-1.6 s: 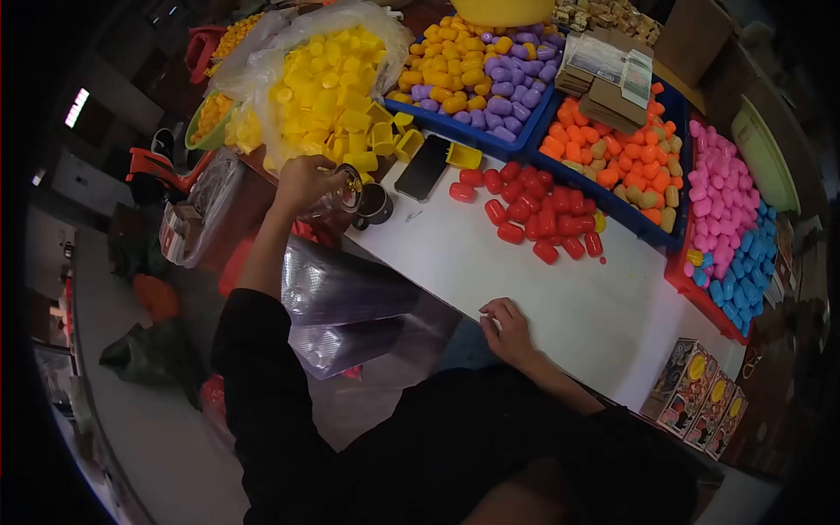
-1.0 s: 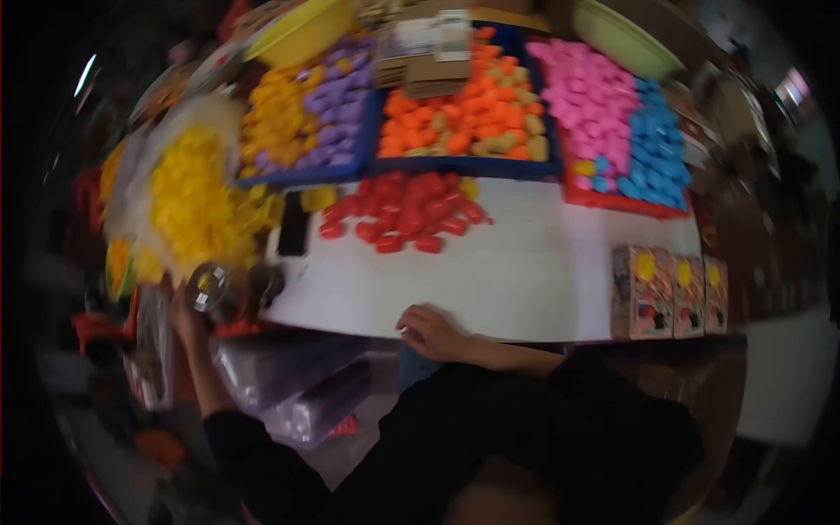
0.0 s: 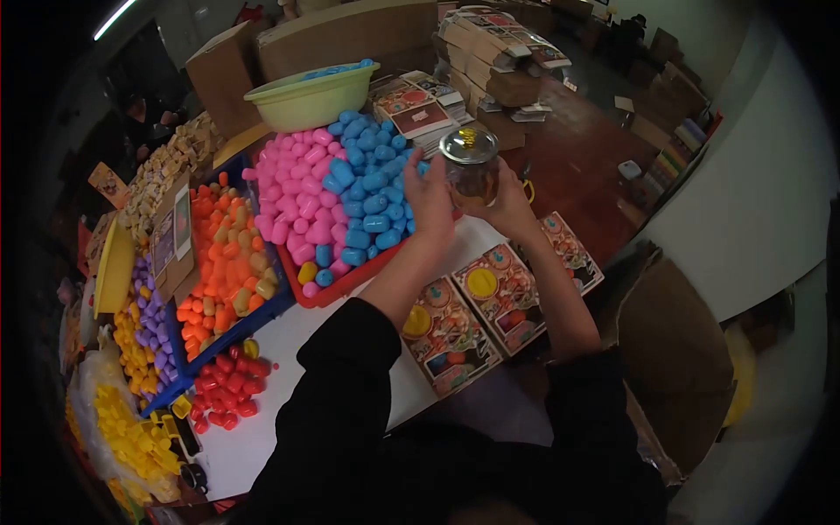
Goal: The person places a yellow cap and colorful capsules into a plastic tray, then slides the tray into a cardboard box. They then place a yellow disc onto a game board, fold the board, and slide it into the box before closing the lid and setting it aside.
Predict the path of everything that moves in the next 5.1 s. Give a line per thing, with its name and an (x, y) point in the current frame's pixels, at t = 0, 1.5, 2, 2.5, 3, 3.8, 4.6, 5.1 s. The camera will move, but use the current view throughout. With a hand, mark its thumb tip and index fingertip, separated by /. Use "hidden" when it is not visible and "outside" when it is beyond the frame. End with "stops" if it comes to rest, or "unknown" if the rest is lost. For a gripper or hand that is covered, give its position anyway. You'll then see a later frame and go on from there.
clear plastic tray: hidden hidden hidden hidden outside outside (294, 438) (291, 435)
left hand: (433, 158)/(421, 150) (332, 514)/(337, 515) (287, 317)/(292, 317) (292, 340)/(298, 340) outside outside (181, 452)/(172, 443) (195, 485)/(207, 488)
right hand: (463, 208)/(490, 159) (371, 493)/(357, 493) (302, 435)/(299, 434) (316, 429)/(310, 433) (327, 466)/(321, 460) (319, 500)/(311, 497) (318, 471)/(300, 461) (313, 468)/(297, 457)

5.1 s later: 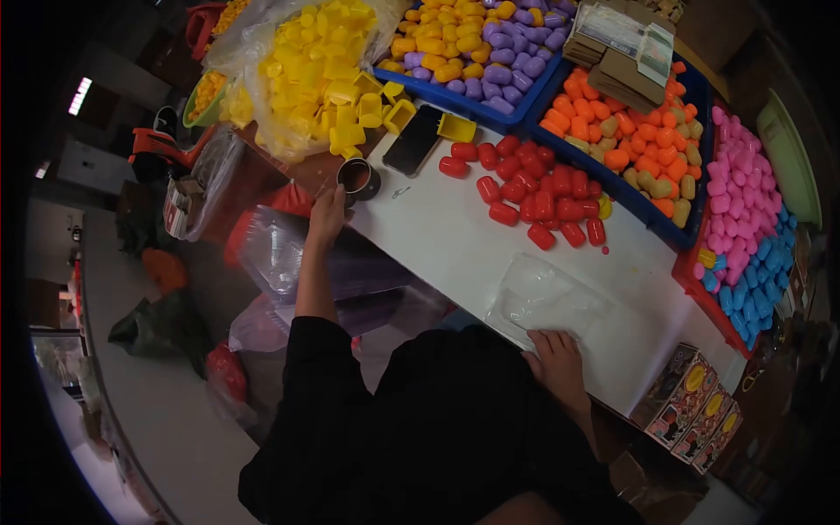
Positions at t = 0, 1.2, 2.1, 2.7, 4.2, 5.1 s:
small dark mug: (357, 180) (548, 325) (408, 322) (358, 188) (368, 179) (368, 179)
yellow plastic cap: (455, 127) (455, 127) (455, 127) (449, 130) (529, 301) (536, 296)
left hand: (343, 187)/(348, 200) (446, 442)/(417, 388) (351, 359)/(364, 342) (345, 208)/(355, 207) (531, 292)/(531, 287) (531, 282)/(532, 282)
right hand: (527, 354)/(531, 332) (518, 352)/(522, 332) (444, 197)/(445, 164) (464, 147)/(462, 137) (613, 266)/(624, 249) (706, 270)/(715, 268)

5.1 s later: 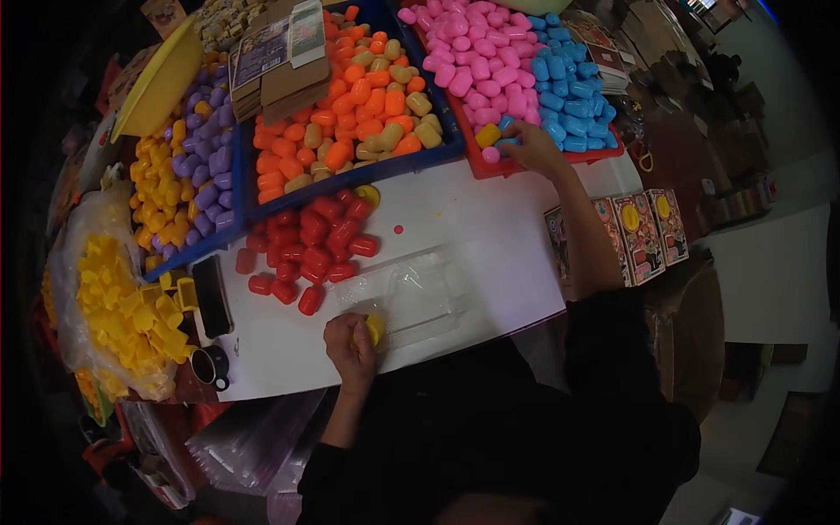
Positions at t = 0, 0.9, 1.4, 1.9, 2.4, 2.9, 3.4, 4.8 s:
yellow plastic cap: (373, 329) (372, 328) (371, 328) (361, 339) stops
yellow capsule: (488, 135) (488, 135) (488, 135) (488, 135) (488, 135) (482, 137) (485, 120) (444, 299)
left hand: (360, 324)/(361, 322) (358, 323)/(359, 321) (357, 322)/(359, 321) (357, 322)/(359, 320) (337, 332)/(328, 317) (313, 307)/(310, 302) (380, 145)/(373, 125) (414, 312)/(413, 297)
right hand: (499, 145)/(507, 133) (502, 102)/(509, 87) (515, 135)/(504, 115) (408, 338)/(384, 327) (443, 237)/(430, 222) (484, 138)/(475, 127) (472, 131)/(477, 114) (439, 312)/(434, 284)

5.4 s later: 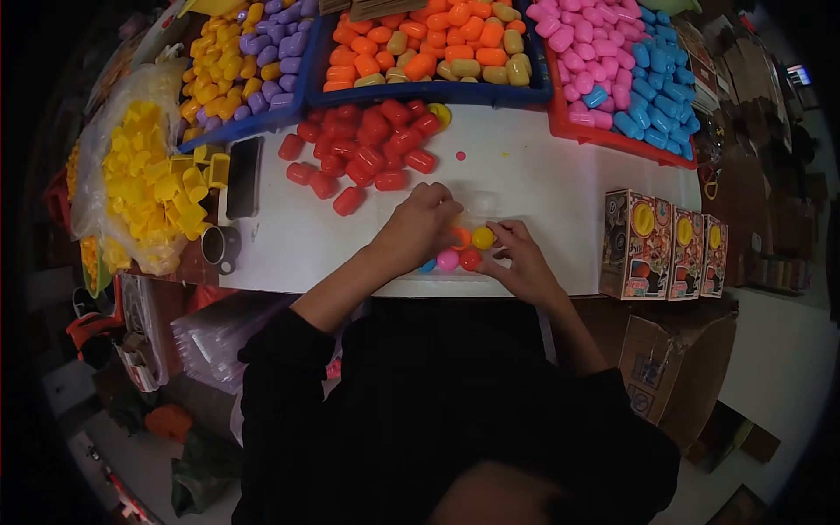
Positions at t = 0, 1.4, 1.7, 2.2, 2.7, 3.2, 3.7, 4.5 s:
clear plastic tray: (449, 231) (449, 231) (449, 231) (449, 231) (449, 231) (449, 231) (449, 231) (423, 250)
yellow plastic cap: (392, 250) (392, 250) (392, 250) (392, 250) (392, 250) (392, 250) (392, 250) (371, 254)
orange capsule: (459, 238) (443, 244) (443, 244) (443, 244) (443, 244) (443, 244) hidden hidden
printed cardboard box: hidden (621, 108) (606, 120) (607, 183) (598, 230) (586, 216) (608, 216) (570, 205)
left hand: (448, 235)/(457, 209) (536, 167)/(535, 99) (561, 185)/(561, 102) (569, 220)/(585, 133) (564, 266)/(579, 194) (584, 267)/(576, 168) (554, 238)/(562, 181) (476, 274)/(527, 223)
right hand: (476, 266)/(487, 229) (641, 186)/(654, 165) (603, 216)/(651, 172) (615, 226)/(660, 189) (601, 288)/(637, 273) (588, 261)/(610, 196) (620, 268)/(665, 174) (518, 243)/(535, 213)

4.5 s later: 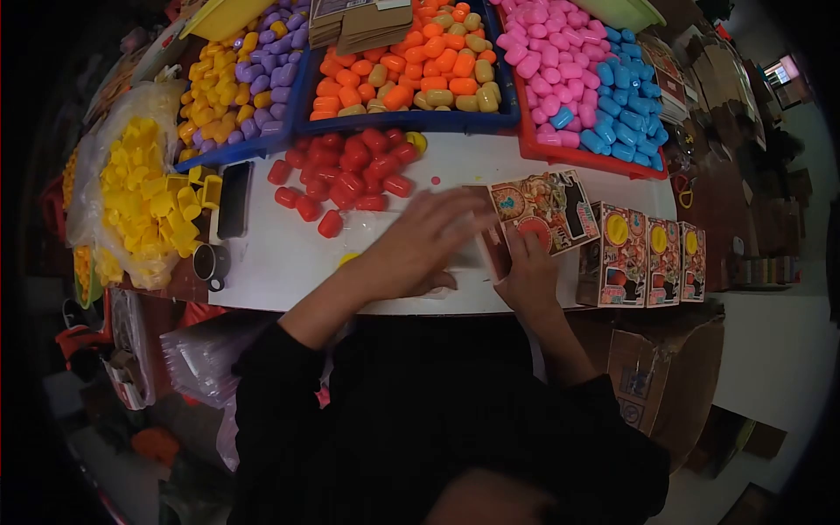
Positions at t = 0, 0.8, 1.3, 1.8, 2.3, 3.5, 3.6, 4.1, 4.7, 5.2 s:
clear plastic tray: (398, 262) (409, 256) (406, 252) (417, 255) (394, 256) stops
yellow capsule: hidden (452, 261) (452, 259) hidden hidden (437, 252) stops
orange capsule: hidden (430, 255) (431, 255) (442, 257) (416, 254) stops
printed cardboard box: (538, 219) (511, 256) (509, 254) (512, 255) (540, 257) (539, 258) (534, 259) (529, 260) (522, 260) (516, 256)
left hand: (448, 286)/(492, 233) (392, 293)/(426, 211) (392, 292)/(431, 215) (402, 297)/(449, 218) (384, 294)/(425, 218) (384, 236)/(383, 215) (351, 243)/(350, 225) (337, 266)/(347, 258) (355, 265)/(354, 255) (384, 295)/(402, 215)
right hand: (490, 258)/(504, 229) (462, 276)/(460, 275) (460, 275)/(459, 270) (464, 275)/(466, 269) (511, 276)/(510, 276) (489, 286)/(491, 276) (482, 286)/(484, 277) (478, 285)/(481, 278) (473, 280)/(476, 274) (463, 281)/(465, 276)

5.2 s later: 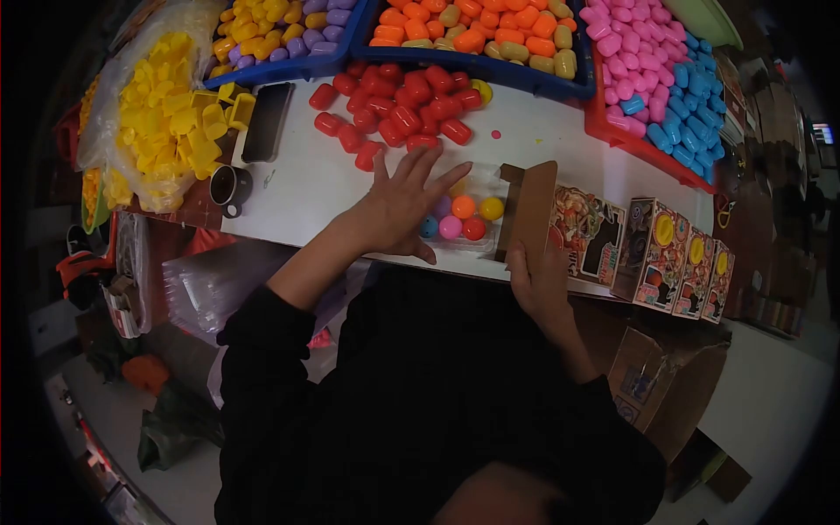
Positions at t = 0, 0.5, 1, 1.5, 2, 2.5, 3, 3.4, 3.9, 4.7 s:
red capsule: (474, 228) (468, 234) (471, 231) (471, 231) (469, 231) (467, 232) (486, 244) (482, 237) stops
yellow capsule: (491, 209) (508, 231) hidden hidden hidden (482, 213) (503, 231) hidden hidden hidden
orange capsule: (463, 207) (462, 210) (463, 208) (463, 208) (460, 208) (458, 208) (480, 221) (475, 213) (471, 210) (466, 211)
printed cardboard box: (575, 232) (577, 232) (607, 253) (615, 259) (607, 245) (573, 233) (568, 234) (558, 231) (585, 238) (585, 274)
left hand: (424, 246)/(465, 163) (417, 244)/(464, 163) (538, 268)/(542, 259) (581, 292)/(594, 280) (484, 232)/(490, 209) (420, 248)/(465, 165) (438, 248)/(497, 172) (438, 246)/(492, 165) (436, 248)/(483, 167) (554, 284)/(568, 269)
right hand: (515, 246)/(518, 242) (517, 249)/(520, 242) (567, 271)/(565, 269) (584, 284)/(579, 285) (555, 260)/(556, 251) (514, 247)/(518, 230) (513, 255)/(514, 248) (505, 255)/(505, 248) (537, 250)/(540, 247) (563, 307)/(560, 311)

